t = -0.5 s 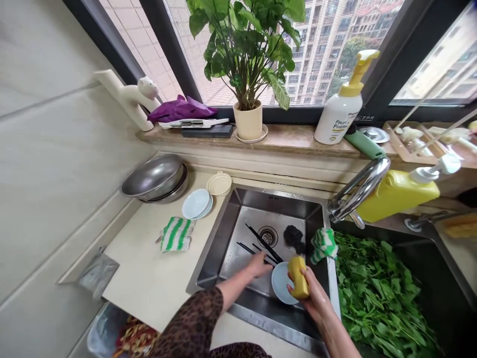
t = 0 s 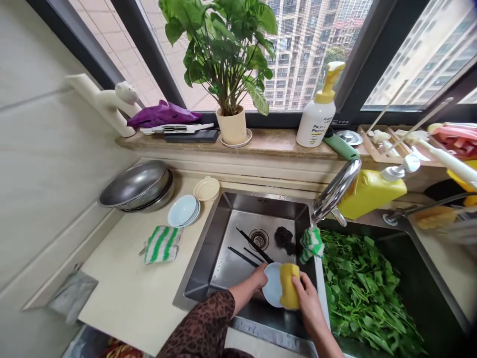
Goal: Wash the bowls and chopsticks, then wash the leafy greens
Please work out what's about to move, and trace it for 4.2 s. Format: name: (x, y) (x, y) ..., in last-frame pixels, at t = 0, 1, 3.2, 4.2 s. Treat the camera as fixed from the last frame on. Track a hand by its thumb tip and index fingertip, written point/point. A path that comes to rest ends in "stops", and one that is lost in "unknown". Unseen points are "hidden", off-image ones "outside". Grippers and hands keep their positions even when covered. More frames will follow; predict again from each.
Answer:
yellow and green sponge: (289, 285) (252, 283) (265, 245) (268, 264)
pale blue bowl: (267, 280) (254, 267) (246, 263) (250, 251)
right hand: (292, 276)/(290, 277) (256, 280)/(251, 283) (262, 256)/(261, 243) (266, 236)/(254, 239)

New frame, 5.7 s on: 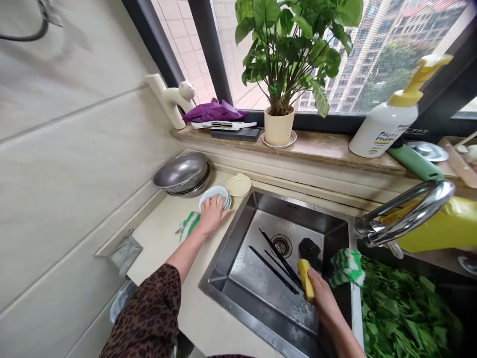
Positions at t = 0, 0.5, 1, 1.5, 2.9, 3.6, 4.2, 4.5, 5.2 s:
yellow and green sponge: (306, 279) (313, 293) (314, 294) (286, 257) (279, 238) (296, 271) (290, 269) (302, 257) (297, 289)
bunch of black chopsticks: (277, 264) (278, 263) (269, 273) hidden (279, 241) (252, 235) (280, 272) (301, 263) (260, 234)
left hand: (231, 210)/(228, 202) (285, 275)/(292, 267) (279, 276)/(282, 277) unknown
right hand: (308, 268)/(302, 265) (315, 280)/(311, 277) (318, 280)/(311, 278) (290, 264)/(283, 252) (282, 254)/(278, 238) (295, 275)/(292, 263) (277, 284)/(282, 265) (294, 266)/(295, 253) (293, 291)/(296, 292)

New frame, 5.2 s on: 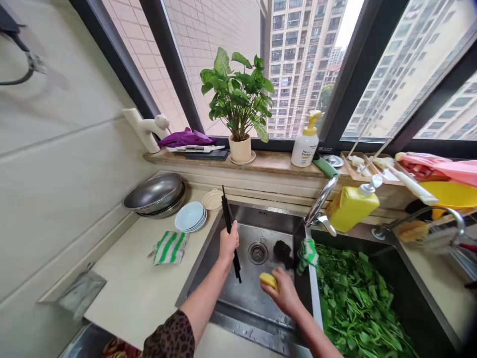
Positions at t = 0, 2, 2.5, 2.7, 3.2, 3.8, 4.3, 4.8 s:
yellow and green sponge: (268, 281) (311, 248) (274, 223) (276, 221) (274, 225) (296, 238) (286, 226) (279, 229)
bunch of black chopsticks: (231, 235) (279, 235) (259, 250) (258, 250) (259, 257) (273, 243) (275, 227) (259, 258)
left hand: (237, 220)/(233, 237) (288, 222)/(286, 233) (265, 231)/(265, 241) (264, 233)/(264, 241) (269, 242)/(267, 250) (285, 228)/(284, 237) (283, 212)/(286, 219) (264, 243)/(265, 252)
right hand: (265, 283)/(268, 285) (311, 240)/(307, 231) (277, 213)/(275, 213) (274, 210)/(275, 216) (280, 216)/(276, 216) (298, 233)/(296, 220) (292, 213)/(287, 212) (279, 208)/(279, 221)

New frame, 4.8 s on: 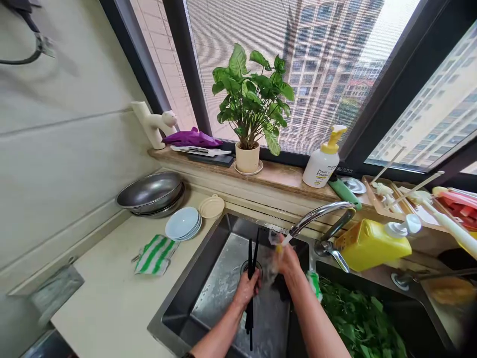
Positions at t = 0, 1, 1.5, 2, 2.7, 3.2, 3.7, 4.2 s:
yellow and green sponge: (279, 252) (281, 194) (287, 173) stops
bunch of black chopsticks: (251, 285) (261, 281) (268, 278) (266, 268) (274, 277) (259, 277) (273, 294) (258, 306)
right hand: (282, 230)/(280, 245) (273, 197)/(272, 179) (271, 270)/(277, 265) (290, 232)/(289, 243) (279, 260)/(279, 266) (326, 277)/(337, 262) (269, 277)/(267, 292) (266, 280)/(263, 293)

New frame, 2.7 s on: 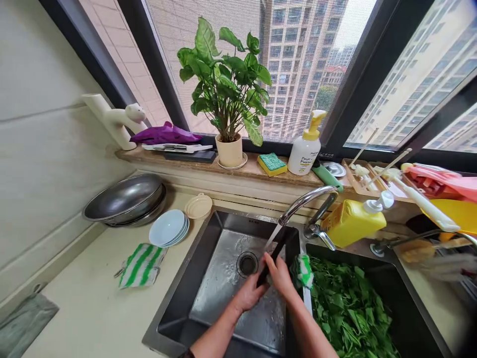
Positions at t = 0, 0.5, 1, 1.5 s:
bunch of black chopsticks: (268, 266) (255, 268) (268, 282) (255, 297)
right hand: (272, 249)/(272, 255) (315, 257)/(324, 243) (264, 268)/(263, 281) (261, 271)/(259, 283)

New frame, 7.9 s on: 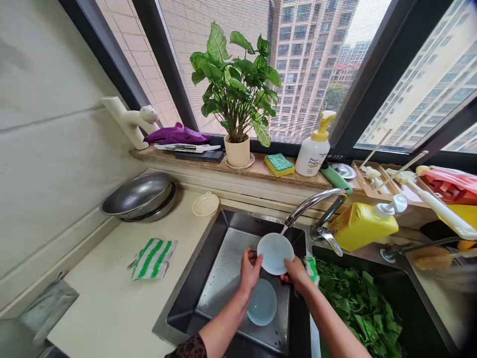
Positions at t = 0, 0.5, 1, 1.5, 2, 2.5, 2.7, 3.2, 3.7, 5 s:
pale blue bowl: (275, 253) (272, 251) (280, 240) (270, 247) (207, 259) (154, 285) (148, 288) (146, 292) stops
pale blue bowl: (262, 302) (262, 302) (262, 302) (262, 302) (259, 301) (256, 301) (260, 302) (261, 300) (274, 251) (275, 241)
left hand: (264, 255)/(258, 250) (272, 270)/(273, 273) (282, 237)/(280, 235) (272, 251)/(271, 249) (208, 280)/(214, 284) (157, 307)/(165, 304) (153, 311)/(161, 305) (196, 311)/(201, 298) (236, 310)/(240, 301) (295, 266)/(290, 238)
right hand: (283, 258)/(281, 251) (280, 252)/(279, 253) (302, 273)/(302, 270) (291, 280)/(291, 277) unknown

